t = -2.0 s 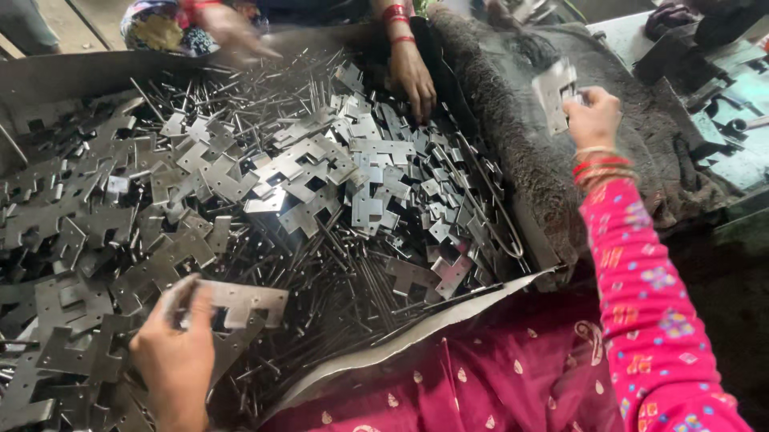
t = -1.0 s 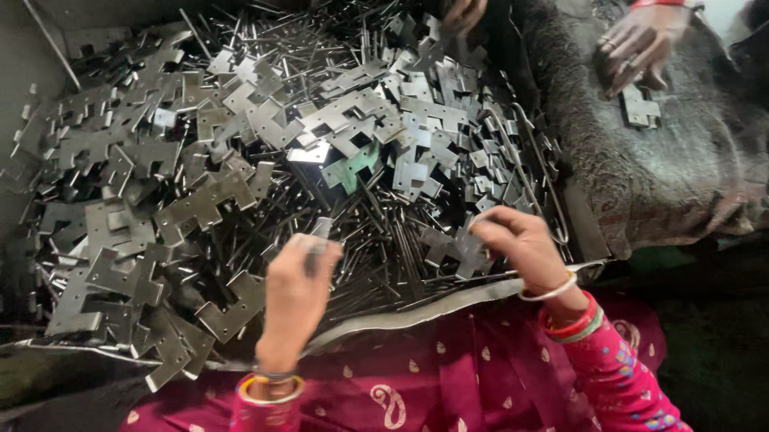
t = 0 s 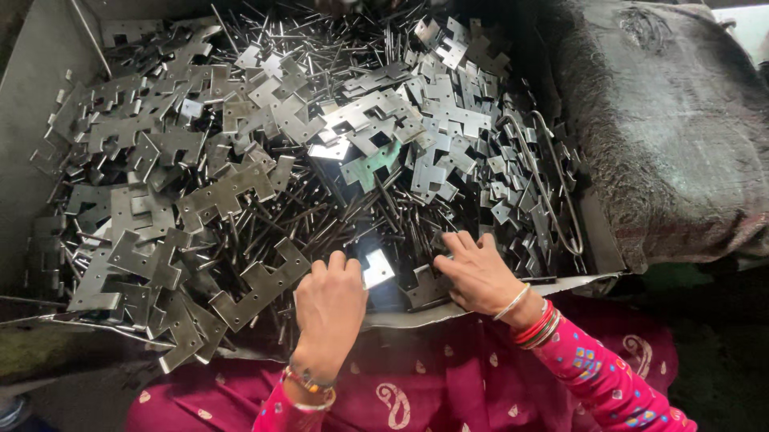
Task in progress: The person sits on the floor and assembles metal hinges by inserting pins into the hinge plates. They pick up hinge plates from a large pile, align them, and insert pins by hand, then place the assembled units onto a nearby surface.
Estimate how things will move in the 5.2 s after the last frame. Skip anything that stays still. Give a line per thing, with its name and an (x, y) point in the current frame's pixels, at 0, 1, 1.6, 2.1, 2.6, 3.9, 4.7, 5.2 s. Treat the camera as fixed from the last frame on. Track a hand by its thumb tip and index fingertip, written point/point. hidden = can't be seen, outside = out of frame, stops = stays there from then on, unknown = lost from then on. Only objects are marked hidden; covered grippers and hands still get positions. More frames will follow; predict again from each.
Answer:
notched steel hinge plate: (364, 274) (349, 269) (368, 277) (626, 95) (659, 102) (659, 102) hidden hidden
notched steel hinge plate: (430, 248) (385, 249) (385, 295) (631, 99) (662, 105) (662, 105) hidden hidden
notched steel hinge plate: (261, 286) (261, 286) (261, 286) (293, 264) (301, 238) (199, 252) (265, 254) (347, 270)
notched steel hinge plate: hidden hidden hidden hidden hidden (460, 233) (456, 243) (364, 281)
left hand: (354, 282)/(349, 276) (342, 240)/(366, 232) (363, 243)/(394, 240) (301, 289)/(269, 263) (287, 251)/(283, 246) (224, 266)/(205, 217) (297, 245)/(309, 246) (344, 244)/(376, 235)
right hand: (454, 293)/(439, 265) (398, 256)/(396, 249) (398, 297)/(393, 275) (627, 114)/(634, 99) (602, 149)/(620, 132) (483, 260)/(484, 235) (476, 263)/(479, 244) (379, 312)/(384, 277)

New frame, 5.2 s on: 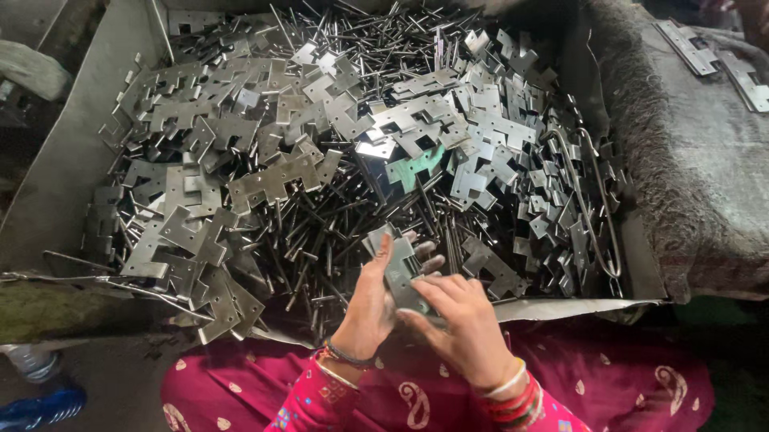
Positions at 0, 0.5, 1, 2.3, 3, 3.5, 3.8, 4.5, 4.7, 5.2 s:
notched steel hinge plate: (390, 264) (423, 272) (693, 137) (730, 137) (730, 137) hidden hidden hidden hidden hidden
notched steel hinge plate: (406, 276) (429, 275) (696, 141) (734, 140) (734, 140) hidden hidden hidden hidden hidden
notched steel hinge plate: (234, 300) (234, 300) (278, 159) (456, 279) (333, 230) (401, 270) (401, 274) (429, 272) (442, 268) (750, 118)
notched steel hinge plate: hidden hidden hidden (534, 235) (524, 237) (422, 277) (407, 275) (434, 274) (447, 270) (754, 121)
notched steel hinge plate: hidden hidden hidden hidden hidden (180, 192) (180, 192) (180, 197) (223, 209) (320, 261)
thin steel hinge pin: hidden hidden hidden hidden (359, 237) (421, 265) hidden hidden hidden hidden
left hand: (381, 240)/(412, 235) (360, 210)/(348, 192) (272, 178)/(254, 177) (446, 280)/(457, 270) (343, 212)/(361, 215) (391, 244)/(420, 239) (408, 240)/(427, 243) (181, 219)/(178, 204) (196, 206)/(193, 186) (292, 244)/(284, 226)
right hand: (411, 311)/(419, 277) (451, 288)/(443, 262) (700, 149)/(715, 133) (531, 244)/(542, 239) (528, 242)/(534, 236) (439, 256)/(445, 240) (435, 285)/(433, 260) (447, 278)/(443, 261) (457, 273)/(454, 253) (759, 129)/outside

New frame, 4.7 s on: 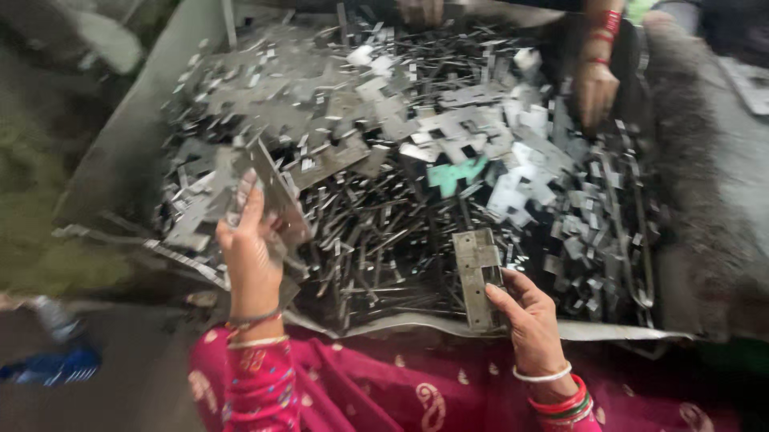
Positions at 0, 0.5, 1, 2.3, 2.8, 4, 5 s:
notched steel hinge plate: (477, 278) outside outside hidden hidden hidden hidden
notched steel hinge plate: (482, 281) outside outside hidden hidden hidden hidden
notched steel hinge plate: (276, 194) (357, 256) (325, 210) (377, 235) (472, 299) (472, 282) (555, 244)
notched steel hinge plate: hidden hidden hidden (543, 282) (479, 306) (478, 282) (557, 250)
notched steel hinge plate: hidden hidden hidden hidden (291, 264) (277, 252) hidden
left hand: (257, 188)/(256, 169) (335, 235)/(330, 218) (330, 230)/(340, 185) (388, 217)/(401, 216) (452, 262)/(486, 269) (267, 242)/(251, 229) unknown
right hand: (489, 286)/(487, 267) outside (583, 270)/(593, 263) (546, 298)/(570, 255) (475, 253)/(484, 235) (484, 296)/(482, 276) (579, 273)/(578, 255)

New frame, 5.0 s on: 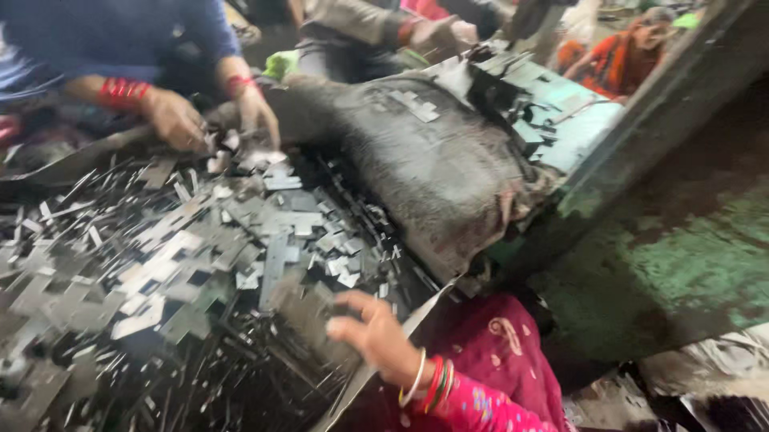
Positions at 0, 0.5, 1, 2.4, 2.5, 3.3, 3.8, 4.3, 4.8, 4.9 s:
notched steel hinge plate: (306, 314) (427, 167) (426, 177) stops
notched steel hinge plate: (312, 317) (430, 168) (428, 177) stops
notched steel hinge plate: hidden hidden outside outside outside outside (276, 423) (443, 151) (458, 163) (458, 163)
notched steel hinge plate: hidden hidden hidden (294, 335) (275, 349) outside (284, 418) (447, 152) (462, 163) (462, 163)
right hand: (335, 324)/(329, 307) (437, 176)/(451, 159) (365, 284)/(372, 262) (342, 323)/(336, 316) (327, 343)/(320, 334) (288, 419)/(277, 379) (307, 414)/(296, 392) (455, 169)/(460, 160) (409, 219)/(414, 211) (377, 256)/(381, 245)

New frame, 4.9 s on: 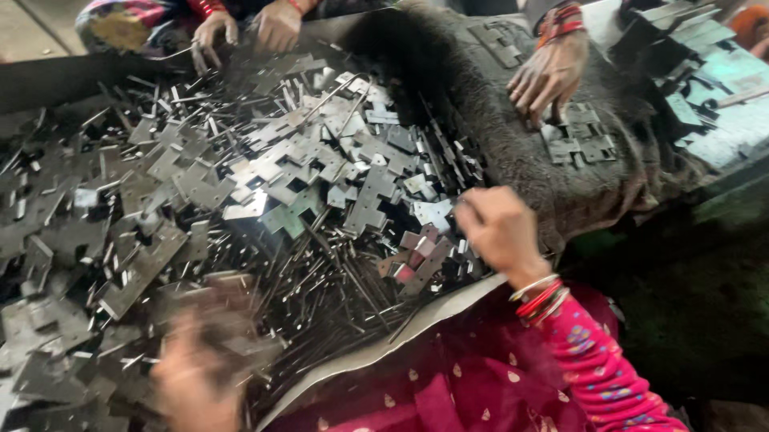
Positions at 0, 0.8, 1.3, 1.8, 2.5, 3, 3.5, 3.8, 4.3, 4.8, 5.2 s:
notched steel hinge plate: (228, 324) (367, 322) (288, 296) (306, 330) (339, 328) (341, 313) (367, 299) (516, 136) (554, 131) stops
notched steel hinge plate: hidden (420, 242) (426, 256) (399, 257) (350, 332) (348, 311) (374, 298) (521, 138) (558, 131) stops
notched steel hinge plate: hidden (134, 399) (134, 399) (134, 399) (134, 399) (113, 387) (124, 331) (128, 321) (50, 376) (100, 379) (297, 324)
notched steel hinge plate: hidden hidden hidden hidden hidden hidden hidden hidden hidden (397, 262) (449, 241)
left hand: (186, 318)/(224, 303) (369, 322)/(377, 310) (318, 306)/(322, 301) (294, 300)/(316, 289) (311, 302)/(324, 287) (106, 371)/(76, 369) (90, 337)/(75, 339) (102, 325)/(78, 304) (82, 380)/(29, 323) (120, 370)/(126, 349) (286, 344)/(284, 329)
right hand: (469, 210)/(476, 200) (430, 256)/(433, 244) (449, 252)/(453, 240) (433, 260)/(433, 246) (359, 337)/(352, 312) (358, 327)/(351, 306) (385, 302)/(377, 285) (529, 152)/(540, 138) (478, 205)/(482, 191) (425, 255)/(426, 242) (449, 239)/(453, 225)

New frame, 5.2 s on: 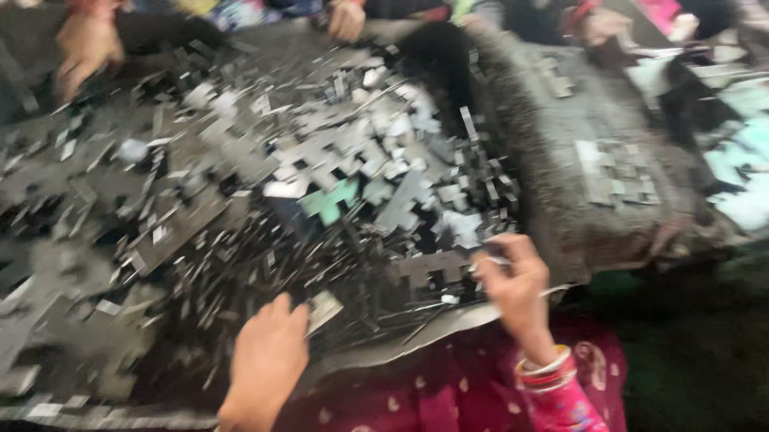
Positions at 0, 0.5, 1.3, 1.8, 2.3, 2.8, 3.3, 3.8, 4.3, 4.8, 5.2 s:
notched steel hinge plate: (312, 316) (313, 314) (157, 311) (276, 308) (328, 301) (356, 300) (520, 191) (592, 163) (592, 163) hidden hidden
notched steel hinge plate: (483, 260) (431, 266) (410, 262) (318, 274) (340, 320) (363, 301) (523, 195) (595, 165) (595, 165) hidden hidden
notched steel hinge plate: hidden hidden hidden hidden hidden hidden (232, 284) (171, 277) (175, 256) (348, 308) (357, 326)
notched steel hinge plate: hidden hidden hidden (433, 267) (433, 267) (433, 267) (433, 267) (433, 267) (423, 273) (442, 252) (437, 282)
thin steel hinge pin: hidden hidden (255, 327) (309, 309) hidden hidden hidden hidden hidden hidden hidden
left hand: (299, 334)/(300, 318) (305, 341)/(301, 314) (207, 299)/(212, 291) (252, 285)/(286, 272) (313, 275)/(324, 260) (209, 250)/(186, 235) (213, 291)/(201, 269) (162, 287)/(145, 258) (175, 288)/(173, 236) (346, 328)/(335, 318) (340, 334)/(341, 334)
right hand: (480, 258)/(486, 246) (420, 291)/(415, 274) (423, 280)/(427, 267) (350, 321)/(348, 293) (355, 323)/(349, 299) (372, 315)/(371, 291) (533, 214)/(533, 200) (552, 188)/(570, 174) (437, 269)/(441, 261) (457, 267)/(462, 243) (435, 291)/(435, 275)

